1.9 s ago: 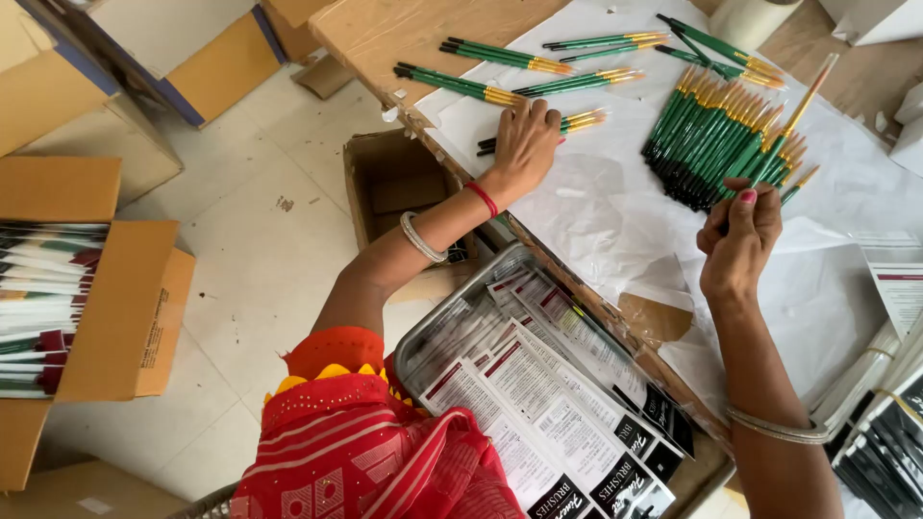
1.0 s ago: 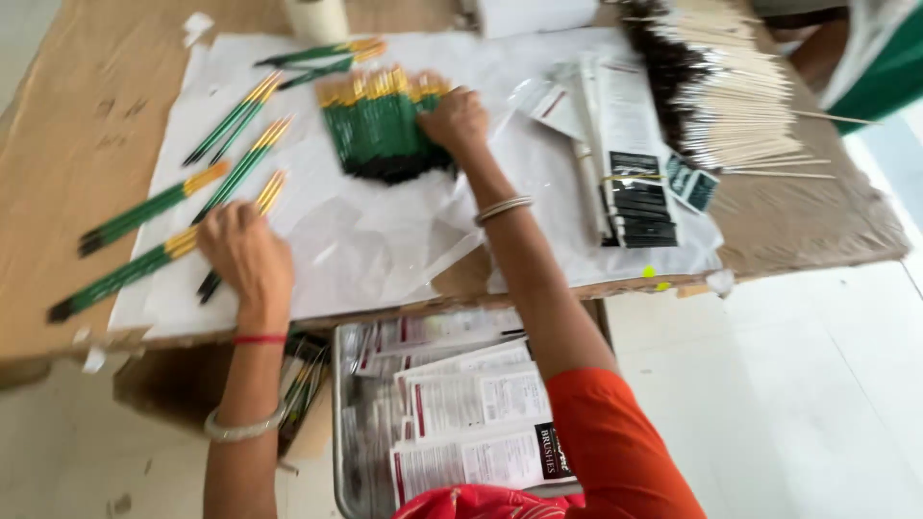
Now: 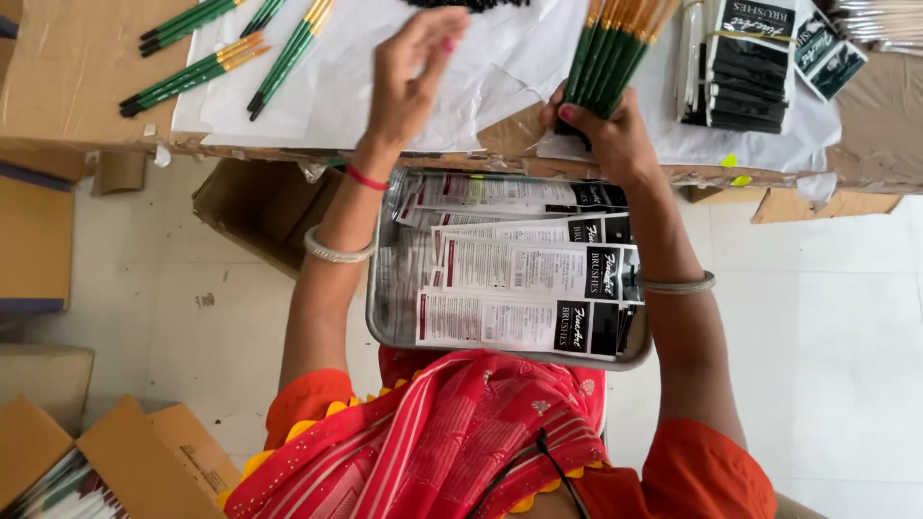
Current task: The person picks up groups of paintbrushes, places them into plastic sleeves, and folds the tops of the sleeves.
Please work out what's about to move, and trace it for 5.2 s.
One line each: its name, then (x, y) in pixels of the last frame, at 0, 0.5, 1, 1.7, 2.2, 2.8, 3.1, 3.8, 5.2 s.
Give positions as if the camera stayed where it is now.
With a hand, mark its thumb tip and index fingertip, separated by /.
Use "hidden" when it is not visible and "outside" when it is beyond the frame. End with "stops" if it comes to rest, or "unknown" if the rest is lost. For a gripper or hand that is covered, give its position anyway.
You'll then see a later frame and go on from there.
bunch of green paintbrushes: (609, 61) (595, 58) (601, 56) (630, 55) (634, 67) (596, 68) (605, 64) (650, 41) (603, 54)
small set of green paintbrushes: hidden hidden (553, 54) outside (390, 69) (365, 65) stops
small set of green paintbrushes: hidden hidden hidden hidden hidden (543, 50) (535, 47) (502, 71) (358, 119)
left hand: (452, 38)/(462, 17) (590, 28)/(598, 7) (575, 22)/(597, 10) (479, 42)/(495, 36) (400, 67)/(379, 33) (568, 46)/(574, 27) (550, 40)/(567, 22) (494, 99)/(506, 98) (578, 29)/(586, 12)
right hand: (561, 109)/(557, 103) (549, 116)/(542, 92) (548, 126)/(544, 98) (560, 110)/(559, 83) (570, 111)/(563, 91) (523, 138)/(519, 109) (523, 135)/(517, 106) (585, 82)/(579, 89) (537, 123)/(529, 105)

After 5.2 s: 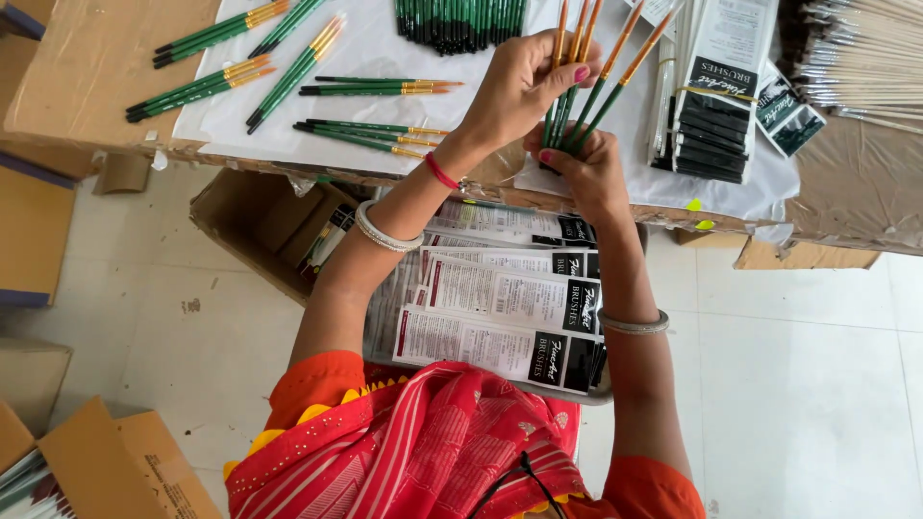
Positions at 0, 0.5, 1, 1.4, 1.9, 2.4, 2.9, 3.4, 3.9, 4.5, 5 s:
bunch of green paintbrushes: (606, 94) (611, 89) (619, 95) (674, 118) (658, 106) (625, 99) (636, 5) outside (628, 1) (547, 139) (523, 181)
small set of green paintbrushes: (565, 79) (561, 75) (536, 70) (573, 96) (516, 128) stops
left hand: (584, 70)/(592, 56) (588, 74)/(591, 62) (555, 62)/(572, 63) (559, 119)/(541, 118) (499, 140)/(504, 106) (483, 279)/(492, 271) (500, 373)/(519, 345) (516, 370)/(528, 344) (524, 369)/(536, 342) (508, 150)/(518, 111) (531, 152)/(540, 143)
right hand: (541, 153)/(535, 136) (537, 151)/(536, 135) (551, 141)/(549, 121) (638, 128)/(616, 128) (619, 131)/(603, 126) (572, 162)/(568, 146) (611, 50)/(602, 50) outside (603, 15)/(592, 21) (525, 212)/(516, 197) (550, 226)/(542, 188)

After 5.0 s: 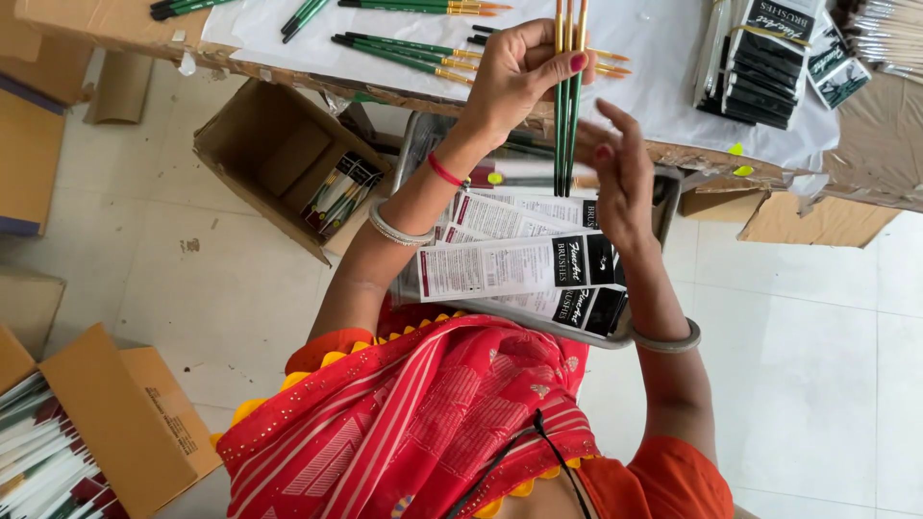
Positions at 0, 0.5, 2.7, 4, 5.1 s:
bunch of green paintbrushes: (567, 94) (843, 132) outside (762, 228) (648, 178)
plastic brush sleeve with printed card: hidden hidden hidden (590, 195) (636, 196)
left hand: (582, 59)/(590, 52) (567, 186)/(557, 186) unknown
right hand: (588, 148)/(582, 108) (822, 134)/(772, 111) outside (727, 206)/(689, 217) (581, 248)/(611, 186)

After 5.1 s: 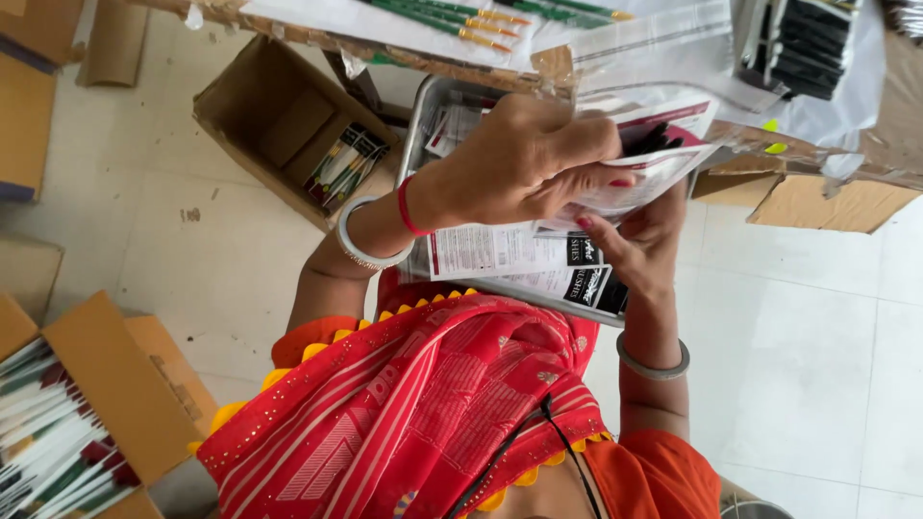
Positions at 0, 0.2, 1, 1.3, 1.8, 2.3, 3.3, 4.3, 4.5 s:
plastic brush sleeve with printed card: (635, 161) (625, 207) (540, 231) (543, 229) (542, 245) (552, 259) (567, 265) (554, 260) (552, 255)
left hand: (626, 184)/(593, 164) (590, 213)/(570, 196) (523, 176)/(502, 95) (530, 166)/(515, 92) (541, 202)/(531, 220) (573, 243)/(591, 225) (585, 256)/(600, 231) (578, 217)/(597, 192) (574, 220)/(595, 176)
right hand: (576, 219)/(610, 155) (566, 261)/(594, 183) (539, 236)/(580, 199) (544, 237)/(590, 196) (569, 239)/(591, 220) outside (622, 237)/(631, 219) (596, 200)/(598, 179) (596, 195)/(600, 163)

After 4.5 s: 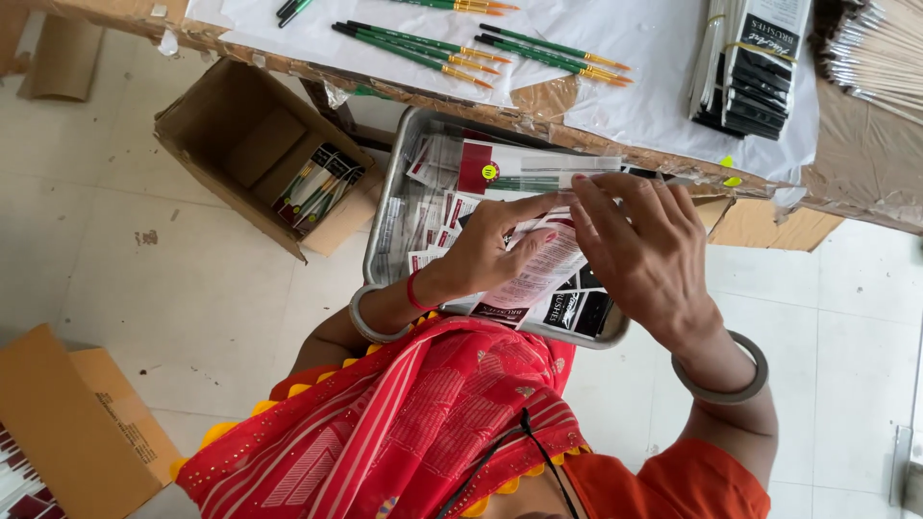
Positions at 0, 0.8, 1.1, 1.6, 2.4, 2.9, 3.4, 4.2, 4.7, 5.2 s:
plastic brush sleeve with printed card: (534, 268) (563, 238) (562, 226) (553, 242) (554, 250) (549, 265) (541, 250) (674, 216) (652, 97) outside
plastic brush sleeve with printed card: hidden hidden hidden hidden hidden hidden (543, 163) (506, 173) (483, 188) (510, 220)
left hand: (552, 236)/(571, 195) (531, 231)/(575, 198) (531, 217)/(556, 180) (546, 221)/(571, 192) (534, 214)/(551, 198) (524, 236)/(542, 241) (535, 226)/(531, 209) (470, 172)/(477, 151) (484, 189)/(485, 163) (510, 234)/(519, 203)
right hand: (575, 212)/(579, 182) (650, 209)/(650, 198) (718, 237)/(720, 231) (580, 206)/(587, 192) (608, 238)/(614, 230) (616, 245)/(615, 247) (587, 229)/(598, 223) (691, 223)/(713, 215) outside (559, 242)/(552, 212)

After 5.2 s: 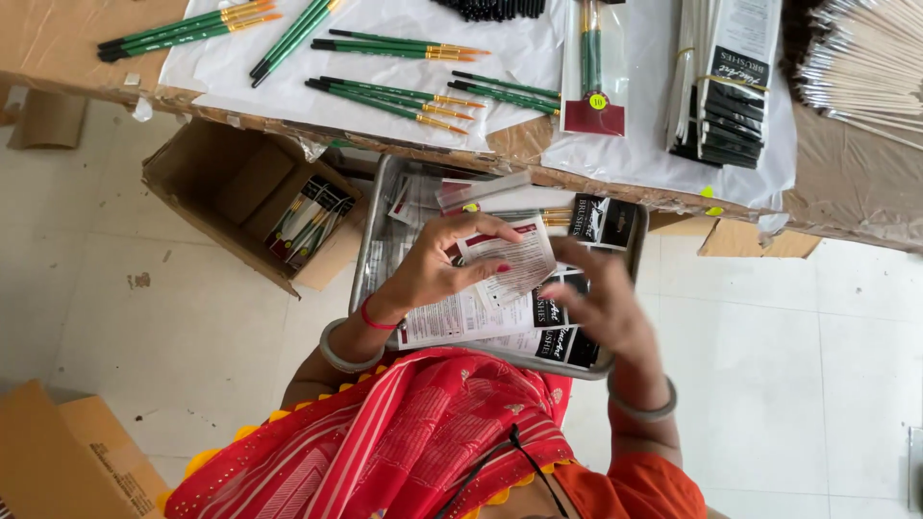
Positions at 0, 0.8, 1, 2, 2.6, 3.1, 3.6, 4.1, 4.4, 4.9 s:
small set of green paintbrushes: (519, 94) (519, 94) (519, 94) (559, 56) (684, 222) (611, 174) hidden hidden hidden hidden
plastic brush sleeve with printed card: (505, 252) (476, 223) (472, 211) (443, 219) (472, 206) (486, 210) (498, 239) (539, 261) (512, 280) (516, 299)
left hand: (506, 266)/(513, 237) (505, 287)/(506, 253) (508, 284)/(512, 258) (500, 276)/(505, 263) (522, 243)/(525, 224) (529, 221)/(539, 178) (544, 197)/(554, 159) (544, 272)/(570, 227) (523, 223)/(527, 187) (546, 255)/(553, 243)
right hand: (554, 272)/(546, 242) (553, 184)/(542, 186) (560, 119)/(561, 88) (589, 76)/(586, 76) (638, 201)/(658, 192) (554, 170)/(566, 152) (544, 159)/(528, 138) (567, 296)/(601, 247) (506, 291)/(517, 266) (552, 248)/(550, 224)

